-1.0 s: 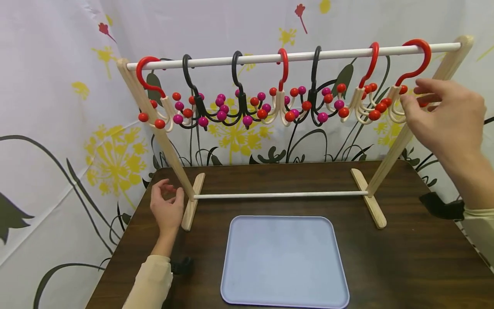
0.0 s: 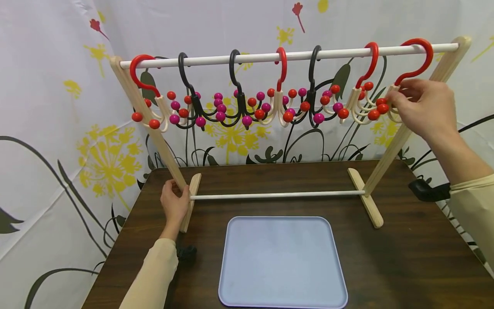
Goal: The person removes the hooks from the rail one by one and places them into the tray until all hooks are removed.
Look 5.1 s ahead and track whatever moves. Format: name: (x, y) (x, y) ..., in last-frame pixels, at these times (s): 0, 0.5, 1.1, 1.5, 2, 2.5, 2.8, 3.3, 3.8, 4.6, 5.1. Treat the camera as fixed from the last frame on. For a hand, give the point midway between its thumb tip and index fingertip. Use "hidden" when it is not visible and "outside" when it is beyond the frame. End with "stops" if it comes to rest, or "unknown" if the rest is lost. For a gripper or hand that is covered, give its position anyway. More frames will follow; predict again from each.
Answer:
red and cream multi-prong hook: (393, 91) (409, 82) (436, 95) (396, 168) (326, 221) (318, 227) stops
right hand: (381, 88) (398, 78) (424, 93) (383, 167) (316, 219) (306, 226) (306, 226) (306, 225) (324, 212) (357, 93) (342, 93)

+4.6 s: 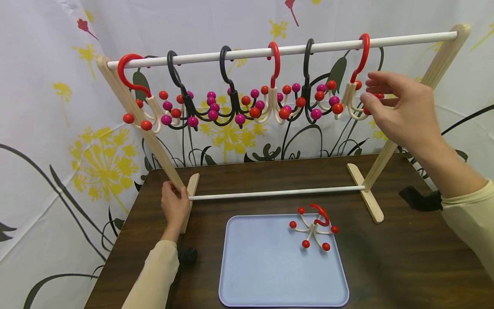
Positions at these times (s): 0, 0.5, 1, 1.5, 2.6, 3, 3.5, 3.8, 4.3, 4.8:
red and cream multi-prong hook: (350, 89) (351, 88) (350, 88) (354, 80) (380, 168) (351, 230) (339, 257) (331, 261) (327, 254) (328, 252)
right hand: (353, 88) (338, 87) (337, 89) (342, 82) (365, 169) (339, 229) (326, 255) (320, 260) (314, 254) (314, 251)

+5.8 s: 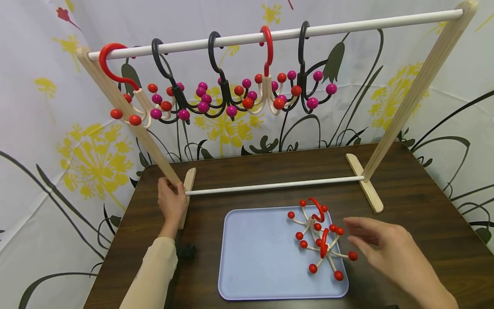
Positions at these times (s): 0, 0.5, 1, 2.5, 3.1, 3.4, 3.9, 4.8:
black hook with magenta balls: (302, 78) (302, 78) (302, 78) (309, 67) (335, 60) (345, 98) (334, 235) (300, 271)
right hand: (332, 231) (330, 138) (303, 80) (296, 75) (320, 69) (331, 104) (317, 238) (285, 275)

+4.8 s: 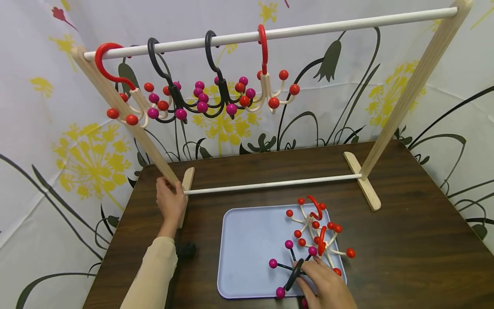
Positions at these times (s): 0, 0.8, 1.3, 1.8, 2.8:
black hook with magenta balls: (298, 270) (306, 266) stops
right hand: (283, 273) (296, 265) (303, 271) (331, 233) (259, 80)

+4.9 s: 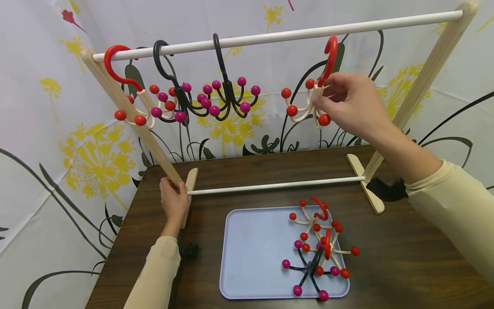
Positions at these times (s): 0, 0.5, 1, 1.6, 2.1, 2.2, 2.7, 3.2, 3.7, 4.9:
red and cream multi-prong hook: (316, 94) (294, 172) (283, 204) (281, 215) (285, 221) stops
right hand: (304, 97) (282, 170) (272, 205) (271, 216) (276, 222) (276, 221) (285, 218) (284, 210) (255, 128) (224, 99)

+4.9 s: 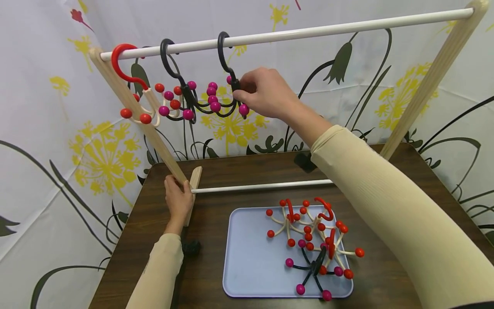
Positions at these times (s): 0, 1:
black hook with magenta balls: (236, 87) (248, 70)
right hand: (228, 98) (236, 77)

